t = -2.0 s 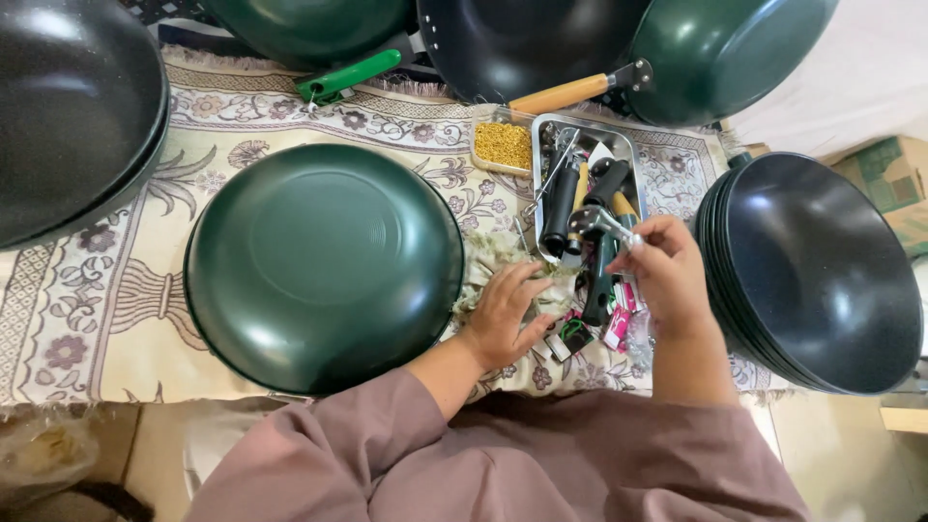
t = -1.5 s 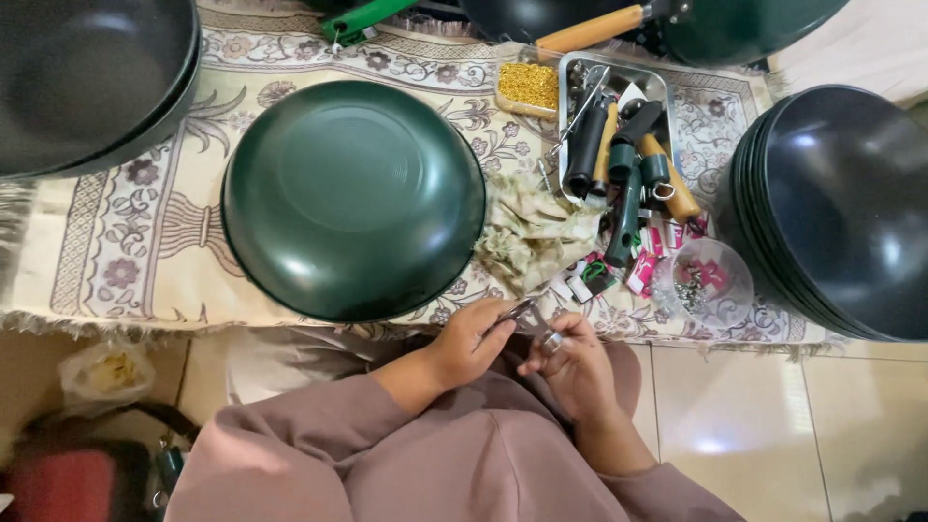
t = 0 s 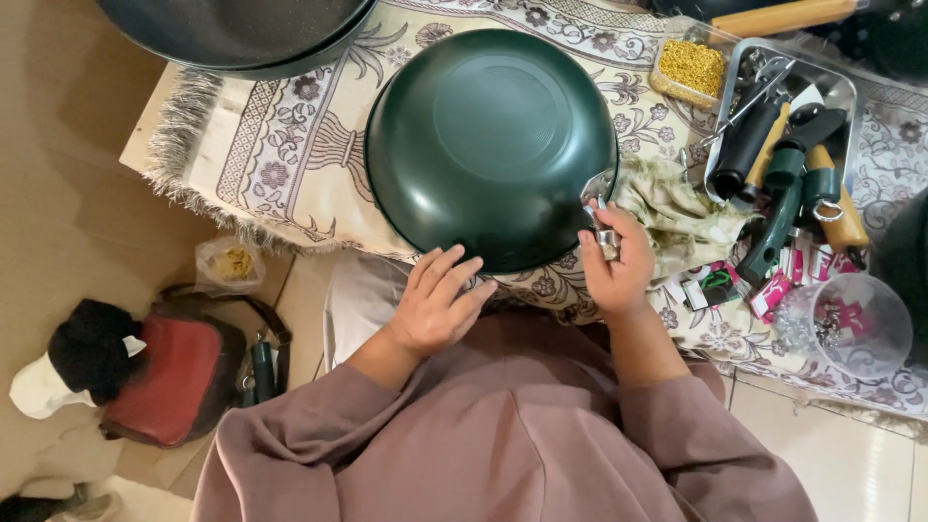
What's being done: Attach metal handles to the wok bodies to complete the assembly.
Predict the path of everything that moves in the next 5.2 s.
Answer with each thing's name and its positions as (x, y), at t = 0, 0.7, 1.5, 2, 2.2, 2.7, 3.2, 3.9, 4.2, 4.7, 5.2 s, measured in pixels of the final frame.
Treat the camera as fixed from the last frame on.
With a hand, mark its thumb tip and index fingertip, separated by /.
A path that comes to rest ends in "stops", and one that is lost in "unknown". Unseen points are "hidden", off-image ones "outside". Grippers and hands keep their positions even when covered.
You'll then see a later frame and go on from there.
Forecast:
dark green wok body: (492, 151) (492, 153) (480, 167) (495, 152) (503, 148) (550, 141) (557, 137) (553, 145) (557, 148) (548, 154) (550, 154)
silver metal handle bracket: (600, 215) (606, 229) (623, 220) (565, 274) (558, 272) (581, 271) (582, 268) (576, 274) stops
left hand: (487, 296)/(495, 284) (477, 278)/(521, 234) (476, 285)/(502, 277) (504, 258)/(521, 248) (519, 247)/(533, 241) (568, 252)/(576, 252) (565, 244)/(574, 246) (556, 248)/(570, 250) (560, 251)/(570, 256) (536, 247)/(554, 252) (537, 240)/(558, 246)
right hand: (587, 229)/(599, 214) (590, 239)/(609, 222) (609, 234)/(624, 219) (548, 303)/(564, 282) (547, 300)/(560, 284) (556, 298)/(575, 280) (568, 293)/(573, 277) (578, 285)/(580, 275) (577, 285)/(571, 269) stops

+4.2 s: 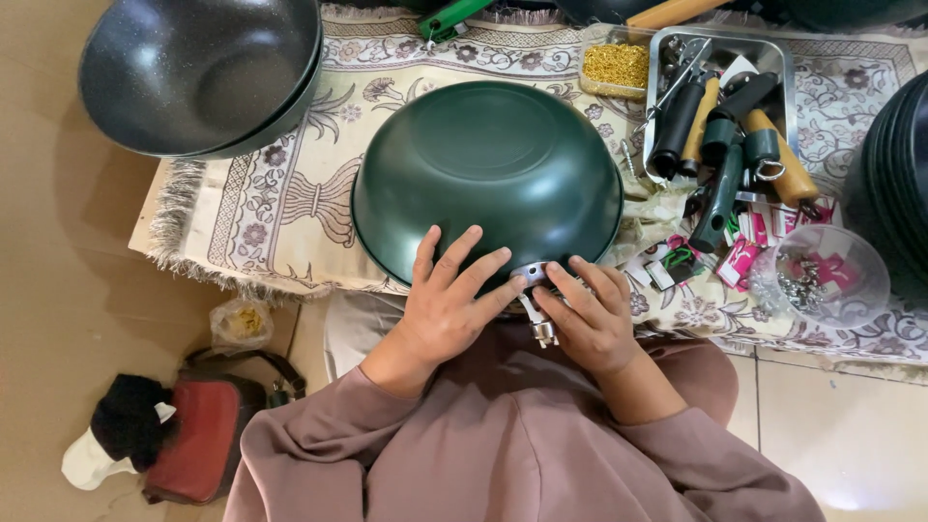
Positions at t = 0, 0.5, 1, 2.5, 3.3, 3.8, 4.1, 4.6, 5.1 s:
dark green wok body: (487, 188) (483, 195) (483, 195) (503, 184) (505, 180) (499, 178) stops
left hand: (509, 279)/(521, 281) (491, 278)/(505, 280) (490, 272)/(506, 275) (531, 284)/(537, 280) (518, 278)/(530, 274) (518, 276)/(526, 270) (515, 279)/(524, 271) stops
right hand: (539, 306)/(531, 292) (538, 306)/(536, 292) (534, 302)/(530, 287) (547, 294)/(535, 282) (760, 299)/(760, 301) (813, 278)/(813, 258) (802, 273)/(786, 256) (798, 269)/(775, 261) (787, 269)/(779, 262)

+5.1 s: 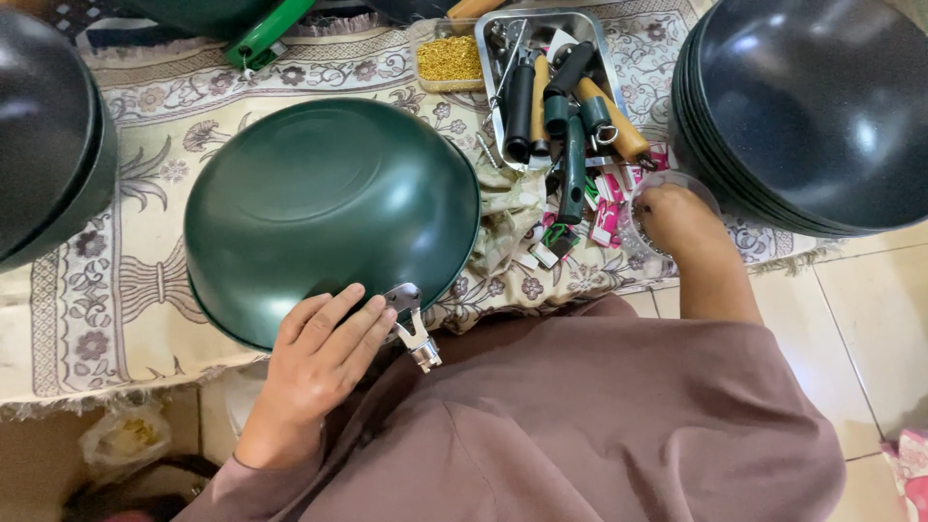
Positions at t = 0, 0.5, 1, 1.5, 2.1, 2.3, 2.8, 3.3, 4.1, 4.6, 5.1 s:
dark green wok body: (332, 223) (317, 226) (290, 245) (295, 244) (299, 242) (302, 242) (299, 248) (346, 218) (340, 226) (333, 217) (320, 224)
silver metal handle bracket: (412, 322) (407, 327) (379, 333) (385, 330) (386, 331) (389, 332) (384, 341) (423, 312) (419, 323) (400, 324) (388, 334)
small silver screw: hidden (651, 195) (465, 291) hidden hidden hidden (408, 283) (412, 284) (409, 297) (390, 294) (377, 308)
left hand: (383, 325)/(395, 310) (385, 317)/(384, 317) (355, 320)/(357, 309) (363, 317)/(368, 310) (360, 323)/(369, 311) (361, 327)/(370, 315) (360, 341)/(366, 322) (379, 393)/(378, 378) (405, 296)/(413, 312) (391, 302)/(380, 276) (369, 309)/(356, 285)
right hand: (646, 212)/(638, 207) (654, 204)/(650, 192) (468, 295)/(471, 286) (406, 292)/(404, 275) (432, 303)/(411, 284) (433, 301)/(406, 284) (448, 310)/(396, 282) (431, 280)/(415, 289) (425, 291)/(418, 311) (442, 300)/(436, 302) (568, 254)/(566, 241)

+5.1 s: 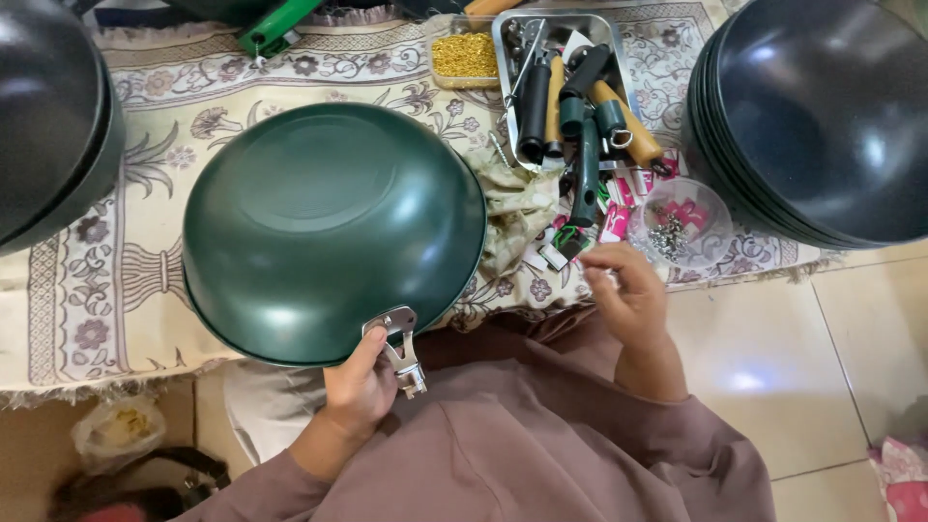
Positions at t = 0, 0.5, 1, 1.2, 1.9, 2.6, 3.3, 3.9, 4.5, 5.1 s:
silver metal handle bracket: (399, 348) (394, 346) (397, 348) (397, 349) (406, 349) (412, 334) (422, 322) (419, 332) stops
left hand: (380, 322)/(367, 297) (376, 330)/(356, 298) (379, 331)/(358, 294) (380, 333)/(359, 296) (386, 334)/(359, 301) (394, 312)/(384, 281) (413, 289)/(402, 270) (405, 293)/(395, 272) (400, 290)/(388, 272) (402, 294)/(401, 280)
right hand: (582, 272)/(581, 258) (668, 213)/(658, 205) (666, 215)/(647, 208) (668, 223)/(659, 227) (653, 222)/(651, 223) (687, 189)/(678, 182) (400, 299)/(393, 298) (401, 315)/(398, 307) (398, 306)/(395, 300) (393, 309)/(398, 307)

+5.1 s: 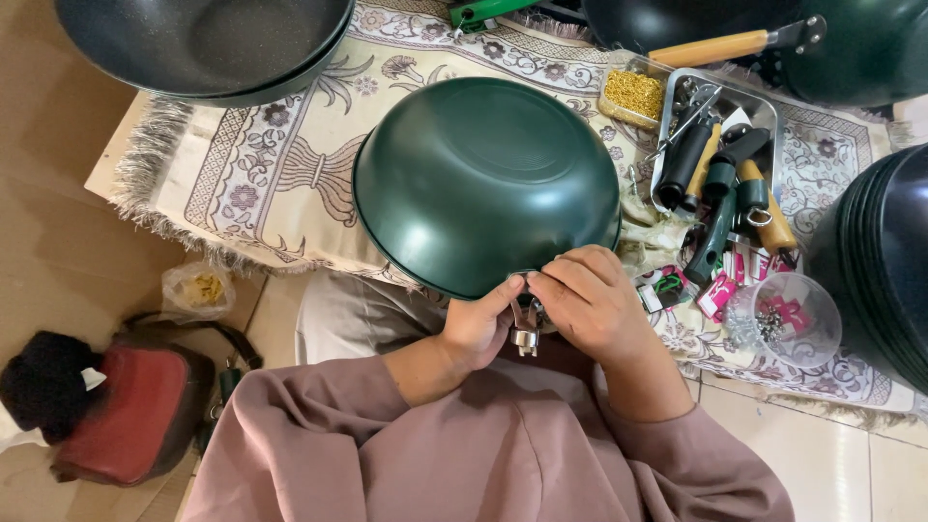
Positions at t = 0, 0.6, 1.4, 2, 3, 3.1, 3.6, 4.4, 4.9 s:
left hand: (525, 273)/(527, 260) (526, 278)/(524, 255) (523, 279)/(521, 264) (522, 280)/(518, 259) (520, 284)/(520, 265) (521, 284)/(526, 269) (517, 289)/(523, 273) (508, 292)/(512, 274) (512, 288)/(514, 272)
right hand: (524, 280)/(527, 280) (550, 283)/(533, 277) (538, 305)/(524, 292) (554, 307)/(544, 285) (531, 298)/(518, 296) (532, 299)/(517, 295) (527, 303)/(511, 297) (537, 288)/(533, 284) (529, 296)/(511, 290)

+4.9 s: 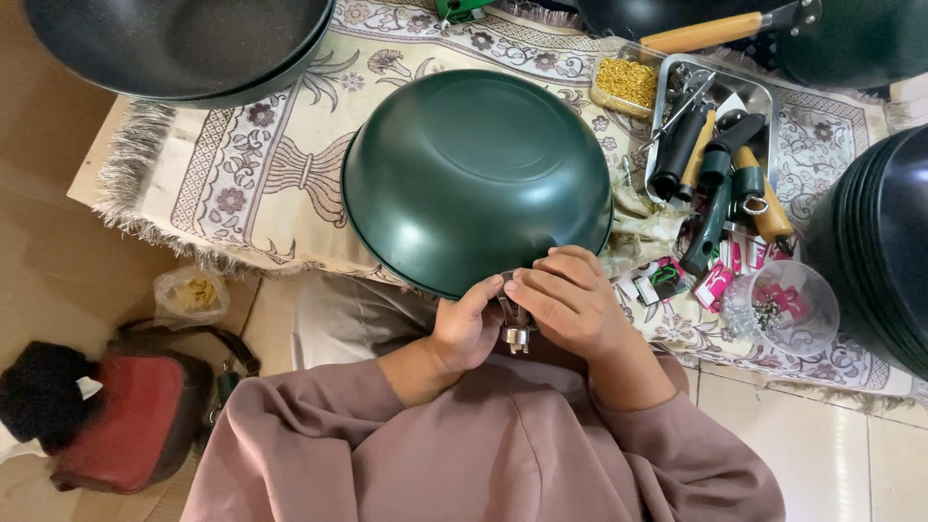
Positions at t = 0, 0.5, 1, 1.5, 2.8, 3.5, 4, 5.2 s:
dark green wok body: (477, 184) (474, 183) (475, 182) (477, 182) (483, 186) (499, 194) (513, 192) (504, 190)
silver metal handle bracket: (515, 310) (510, 308) (513, 308) (513, 309) (515, 308) (538, 313) (546, 313) (545, 310)
left hand: (506, 282)/(508, 265) (498, 284)/(501, 266) (500, 285)/(503, 268) (502, 280)/(504, 259) (508, 276)/(504, 252) (507, 285)/(524, 277) (505, 297)/(530, 286) (507, 295)/(523, 284)
right hand: (522, 291)/(504, 286) (516, 287)/(503, 285) (519, 276)/(512, 275) (522, 284)/(507, 283) (537, 276)/(535, 271) (555, 279)/(555, 273) (703, 289)/(708, 285) (751, 283)/(751, 277)

